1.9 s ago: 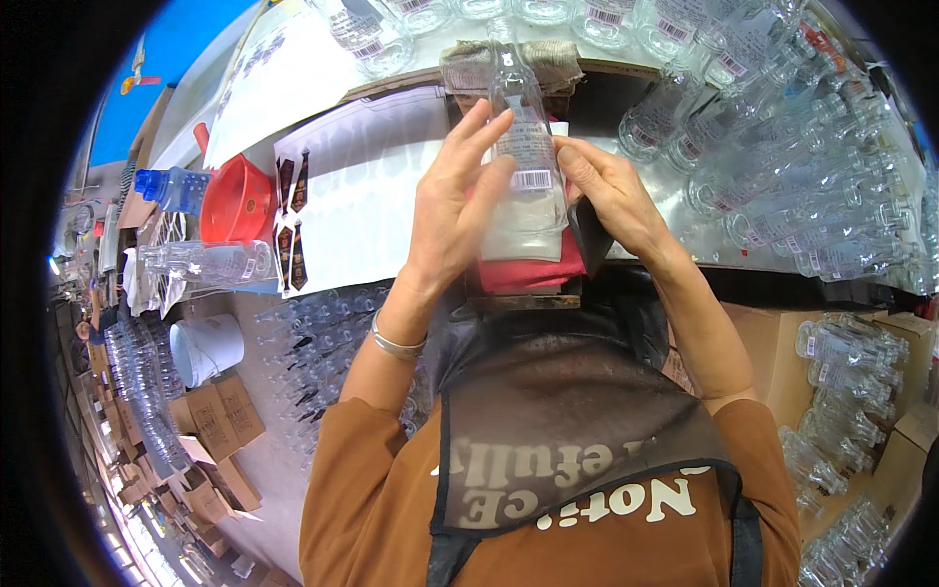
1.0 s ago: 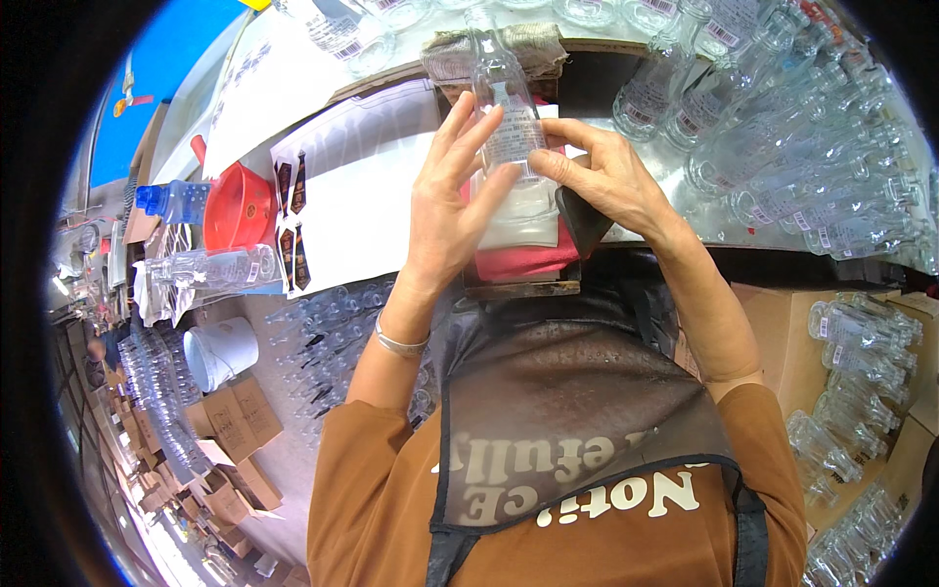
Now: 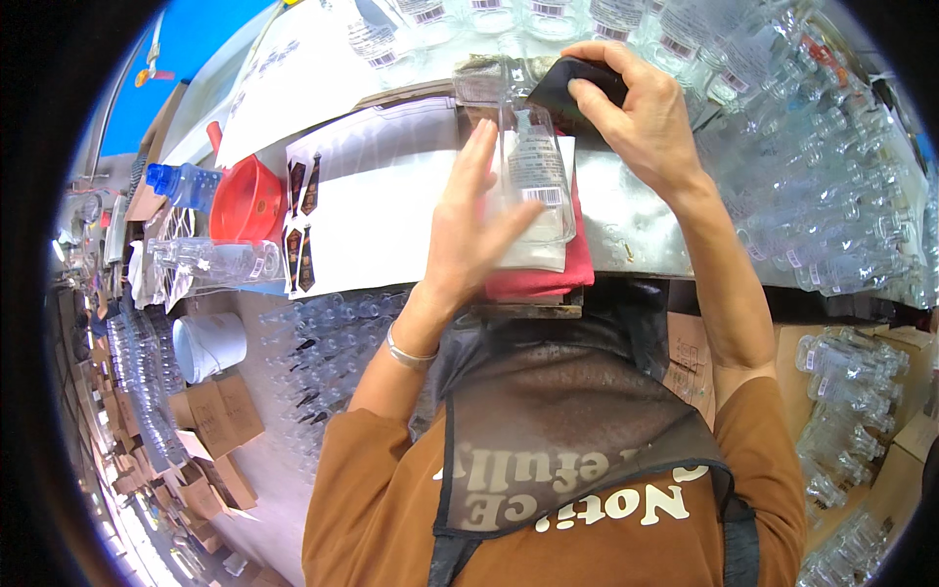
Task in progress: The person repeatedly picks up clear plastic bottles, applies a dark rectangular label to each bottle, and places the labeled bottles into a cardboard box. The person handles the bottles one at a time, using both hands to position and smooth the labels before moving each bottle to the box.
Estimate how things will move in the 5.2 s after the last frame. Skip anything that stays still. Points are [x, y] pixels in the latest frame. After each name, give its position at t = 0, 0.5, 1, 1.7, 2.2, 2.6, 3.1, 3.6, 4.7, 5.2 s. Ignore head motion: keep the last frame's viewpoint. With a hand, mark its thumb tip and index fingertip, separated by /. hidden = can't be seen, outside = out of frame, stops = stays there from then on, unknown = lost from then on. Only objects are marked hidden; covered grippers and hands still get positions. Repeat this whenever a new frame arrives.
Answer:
clear bottle: [536, 161] [537, 197] [528, 153] [525, 155] [525, 141] [534, 172] [764, 355] [828, 406] [843, 397] [843, 397]
black squeegee card: [569, 91] [500, 155] [512, 248] [554, 215] [542, 214] [578, 107] [781, 321] [826, 422] [797, 487] [787, 284]
clear bottle: hidden hidden hidden hidden hidden hidden [814, 481] [814, 481] [802, 464] [676, 241]
left hand: [537, 213]/[491, 132] [557, 250]/[461, 159] [539, 252]/[446, 160] [525, 252]/[455, 162] [483, 219]/[430, 154] [533, 134]/[486, 99] [645, 284]/[617, 144] [677, 284]/[697, 217] [655, 287]/[684, 240] [636, 312]/[647, 195]
right hand: [575, 110]/[564, 81] [516, 154]/[512, 144] [528, 193]/[518, 176] [564, 196]/[554, 165] [550, 184]/[531, 161] [584, 56]/[571, 56] [768, 332]/[787, 295] [857, 399]/[862, 402] [831, 469]/[832, 471] [817, 190]/[795, 154]

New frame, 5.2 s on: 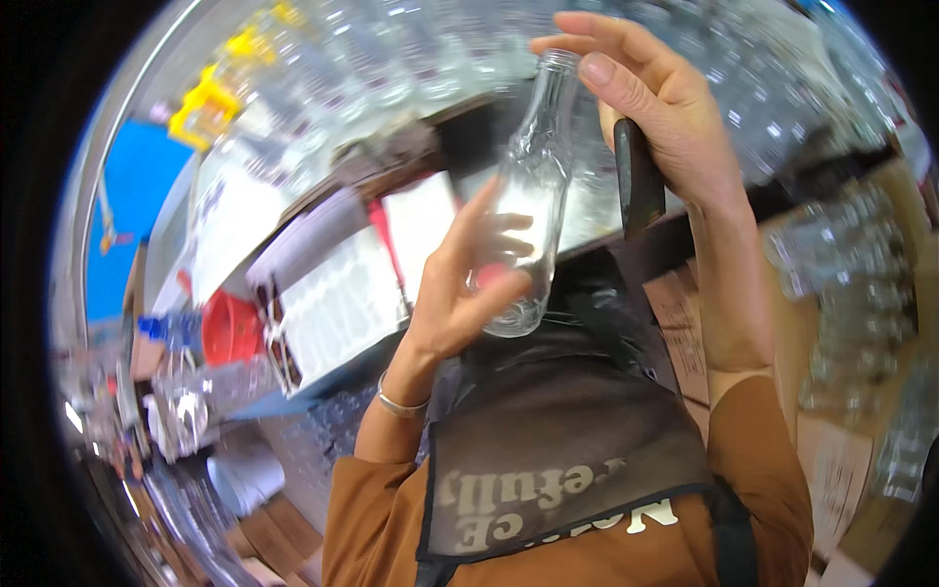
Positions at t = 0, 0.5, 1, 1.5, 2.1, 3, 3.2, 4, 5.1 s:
black squeegee card: [637, 176] [444, 207] [527, 215] [492, 304] [553, 241] [568, 239] [565, 241] [508, 281] [497, 247]
clear bottle: [528, 205] [493, 294] [432, 248] [424, 212] [420, 208] [443, 197] [443, 197] [425, 207] [427, 206]
dark tie-shaped label: [288, 362] [288, 362] [288, 362] [288, 362] [288, 362] [273, 342] [298, 339] [316, 199] [393, 204]
left hand: [528, 282]/[495, 184] [410, 249]/[442, 227] [352, 201]/[379, 173] [415, 246]/[388, 210] [420, 242]/[386, 201] [319, 328]/[279, 331] [350, 357]/[305, 350] [333, 219]/[339, 218] [422, 215]/[388, 165]
right hand: [596, 78]/[572, 67] [423, 142]/[417, 164] [446, 181]/[438, 193] [453, 254]/[458, 216] [528, 173]/[518, 212] [523, 194]/[517, 195] [523, 196]/[515, 198] [465, 262]/[450, 206] [433, 228]/[454, 211]

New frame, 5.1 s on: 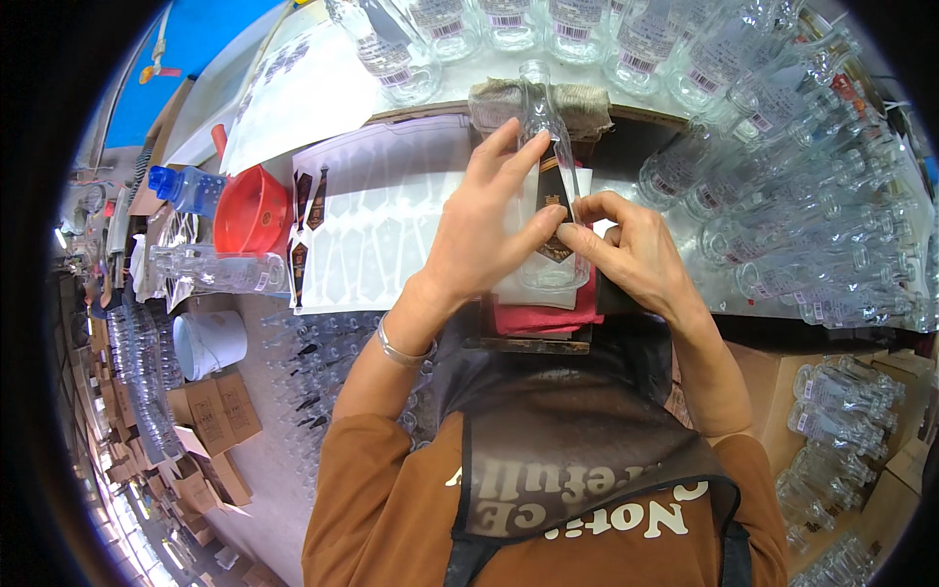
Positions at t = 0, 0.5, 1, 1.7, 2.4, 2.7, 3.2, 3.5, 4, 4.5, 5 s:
black squeegee card: [613, 286] [627, 298] [617, 297] [636, 242] [616, 207] [616, 210] [615, 211] [618, 212] [616, 211] [624, 217] [621, 153]
dark tie-shaped label: [552, 203] [553, 206] [554, 215] [558, 215] [555, 209] [558, 221] [562, 221] [561, 213] stops
left hand: [555, 211]/[547, 136] [554, 235]/[510, 157] [544, 230]/[518, 178] [526, 188]/[513, 156] [533, 132]/[530, 134] [559, 195]/[522, 142] [563, 200]/[516, 142] [544, 163]/[516, 135] [540, 136]/[523, 129] [538, 130]/[527, 130] [545, 143]/[523, 129]
right hand: [563, 234]/[580, 217] [580, 226]/[580, 210] [573, 231]/[580, 208] [590, 164]/[581, 178] [553, 131]/[575, 170] [549, 136]/[575, 172] [548, 137]/[575, 171] [555, 126]/[571, 170] [561, 127]/[565, 168] [635, 184]/[611, 177] [625, 139]/[627, 106]

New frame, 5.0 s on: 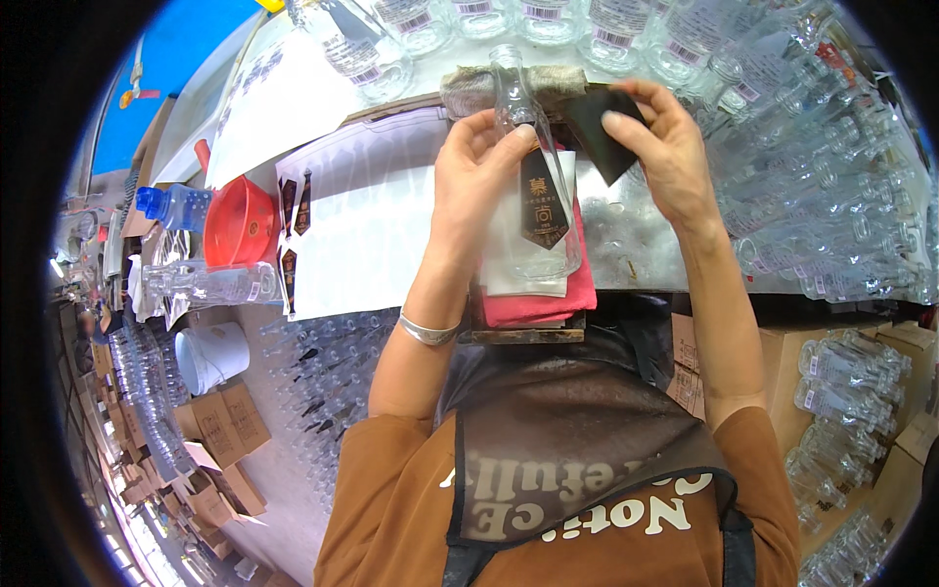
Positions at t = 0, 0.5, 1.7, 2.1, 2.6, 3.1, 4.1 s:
black squeegee card: [603, 132] [542, 80] [554, 89] [532, 71] [531, 254] [592, 199] [531, 114]
dark tie-shaped label: [541, 195] [539, 199] [541, 197] [540, 196] [534, 175] [540, 191] [543, 196]
left hand: [522, 128]/[500, 115] [526, 126]/[505, 114] [509, 121]/[504, 115] [481, 129]/[500, 127] [451, 179]/[454, 159] [532, 276]/[482, 187] [542, 278]/[482, 181]
right hand: [606, 117]/[605, 84] [545, 74]/[517, 49] [562, 82]/[558, 52] [548, 86]/[536, 53] [541, 251]/[511, 233] [595, 228]/[577, 209] [544, 114]/[538, 84]

